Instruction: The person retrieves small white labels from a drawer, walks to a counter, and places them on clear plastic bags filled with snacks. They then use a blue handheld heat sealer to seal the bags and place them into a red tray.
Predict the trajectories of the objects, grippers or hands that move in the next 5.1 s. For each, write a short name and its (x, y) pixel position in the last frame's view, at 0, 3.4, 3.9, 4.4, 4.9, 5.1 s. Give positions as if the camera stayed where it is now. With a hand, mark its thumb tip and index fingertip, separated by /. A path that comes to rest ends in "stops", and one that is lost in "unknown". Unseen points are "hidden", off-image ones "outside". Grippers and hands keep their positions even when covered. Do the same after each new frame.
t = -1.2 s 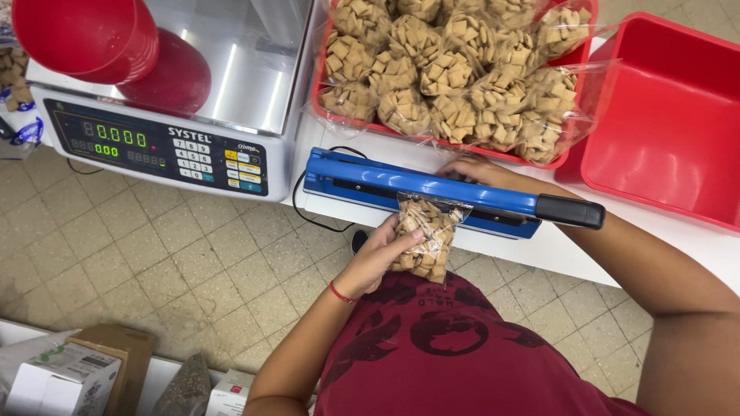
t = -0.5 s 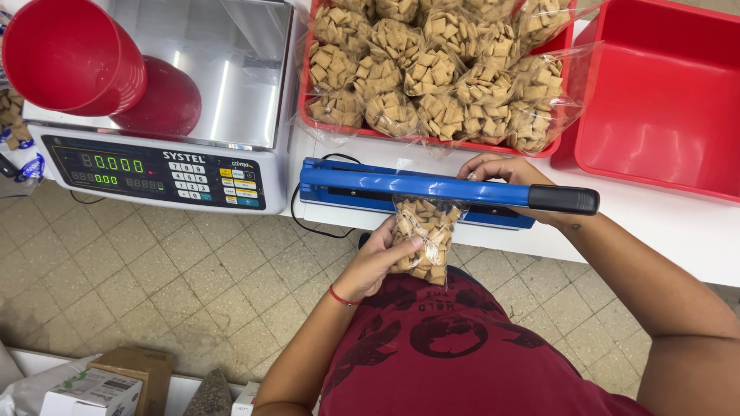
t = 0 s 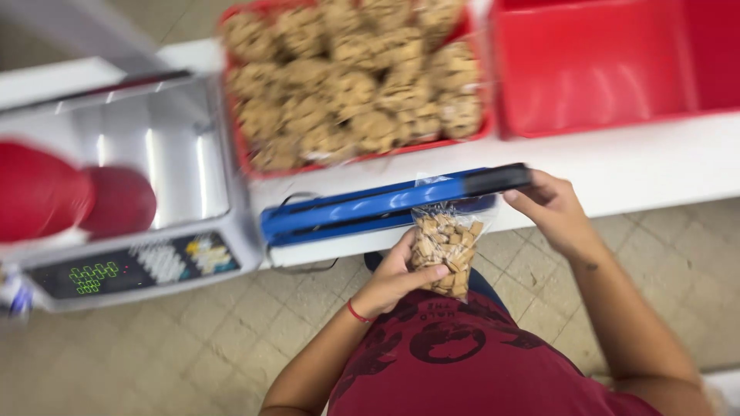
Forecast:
left hand: (447, 270)/(438, 222) outside outside outside outside outside
right hand: (500, 198)/(497, 186) outside outside outside outside outside

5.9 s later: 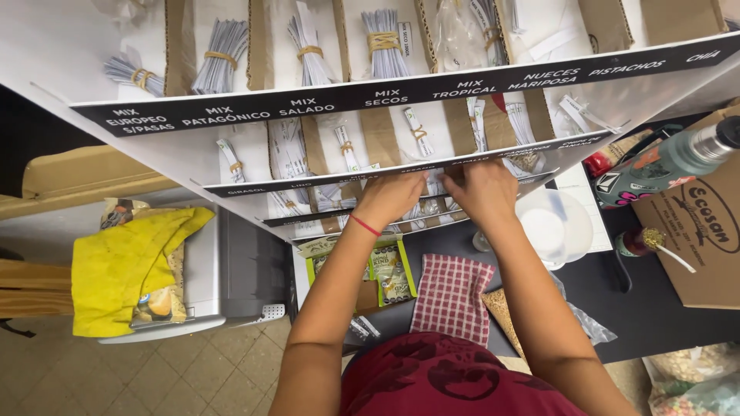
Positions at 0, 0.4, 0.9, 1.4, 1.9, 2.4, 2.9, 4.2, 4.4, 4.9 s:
left hand: (422, 181)/(421, 187) (417, 186)/(425, 183) (416, 179)/(411, 185) (416, 175)/(410, 179) (420, 173)/(413, 175) (422, 175)/(415, 172) (421, 178)/(422, 166) (417, 175)/(442, 165) (418, 177)/(444, 165) (423, 180)/(451, 165)

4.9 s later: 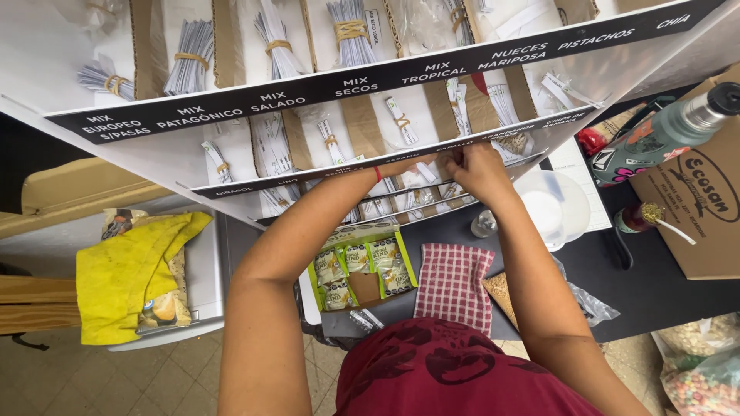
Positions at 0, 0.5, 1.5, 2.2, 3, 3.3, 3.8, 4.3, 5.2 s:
bunch of small white labels: hidden hidden hidden hidden (424, 179) (418, 177) (420, 177) (420, 176) (587, 297)
left hand: (418, 172)/(445, 155) (423, 170)/(447, 153) (412, 173)/(436, 166) (394, 165)/(411, 159) (400, 186)/(418, 185) (399, 198)/(409, 192) (401, 194)/(406, 192) (400, 190)/(406, 188) (588, 292)/(589, 289)
right hand: (448, 164)/(459, 169) (446, 165)/(459, 170) (444, 165)/(459, 170) (444, 165)/(459, 169) (434, 172)/(442, 169) (427, 167)/(438, 167) (431, 166)/(440, 166) (433, 163)/(443, 166) (594, 312)/(594, 311)

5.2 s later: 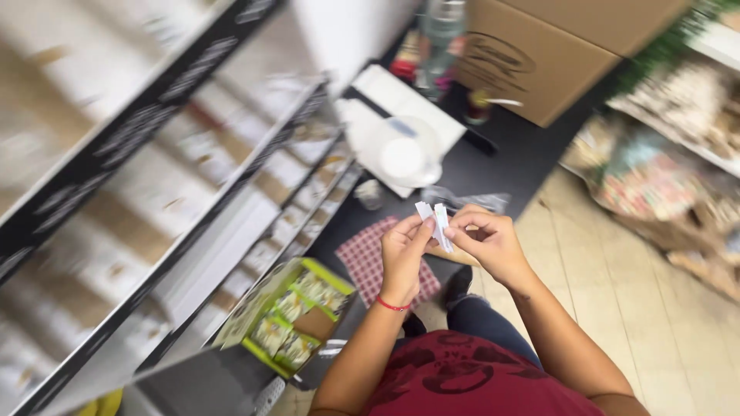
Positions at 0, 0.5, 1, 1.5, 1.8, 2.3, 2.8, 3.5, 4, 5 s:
bunch of small white labels: (436, 223) outside outside outside outside outside outside hidden hidden hidden
left hand: (435, 219)/(437, 214) (716, 218)/(714, 216) outside outside outside outside outside unknown
right hand: (445, 233)/(445, 232) (733, 231)/(738, 231) outside outside outside outside outside unknown

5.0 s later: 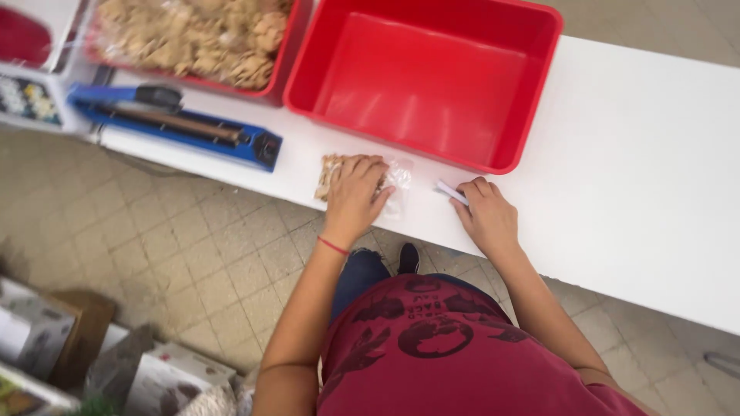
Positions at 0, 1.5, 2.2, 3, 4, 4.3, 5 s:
clear plastic bag of snacks: (356, 181) (339, 163) (336, 156) (326, 162) (320, 167) (320, 162) (324, 158)
bunch of small white labels: (452, 192) (434, 174) (423, 175) stops
single white label strip: hidden hidden hidden (339, 152) (323, 156) (325, 160) (332, 145)
left hand: (392, 191)/(388, 171) (321, 145)/(313, 140) (314, 129)/(318, 128) (315, 142)/(333, 146) (319, 153)/(320, 154) (316, 146)/(318, 145) (312, 138)/(317, 130)
right hand: (453, 204)/(460, 194) (461, 202)/(465, 194) (459, 191)/(459, 183) (369, 152)/(356, 147) (337, 167)/(335, 154) (331, 169)/(343, 152) (343, 157)/(344, 150)

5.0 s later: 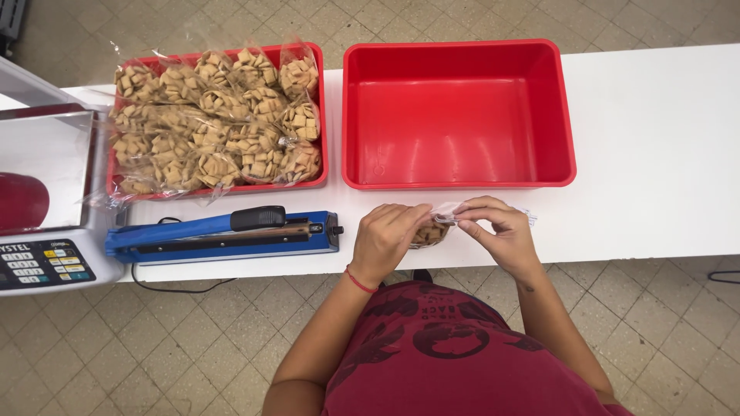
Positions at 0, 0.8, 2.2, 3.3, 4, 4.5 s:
clear plastic bag of snacks: (430, 230) (428, 233) (417, 235) stops
left hand: (425, 216)/(431, 208) (430, 222)/(427, 221) (420, 215)/(413, 220) (417, 214)/(412, 220) (417, 222)/(417, 220) (412, 218)/(414, 214)
right hand: (455, 224)/(454, 217) (459, 232)/(457, 232) (442, 212)/(442, 210) (431, 218)/(432, 214) (435, 220)/(432, 214) (439, 220)/(436, 214)

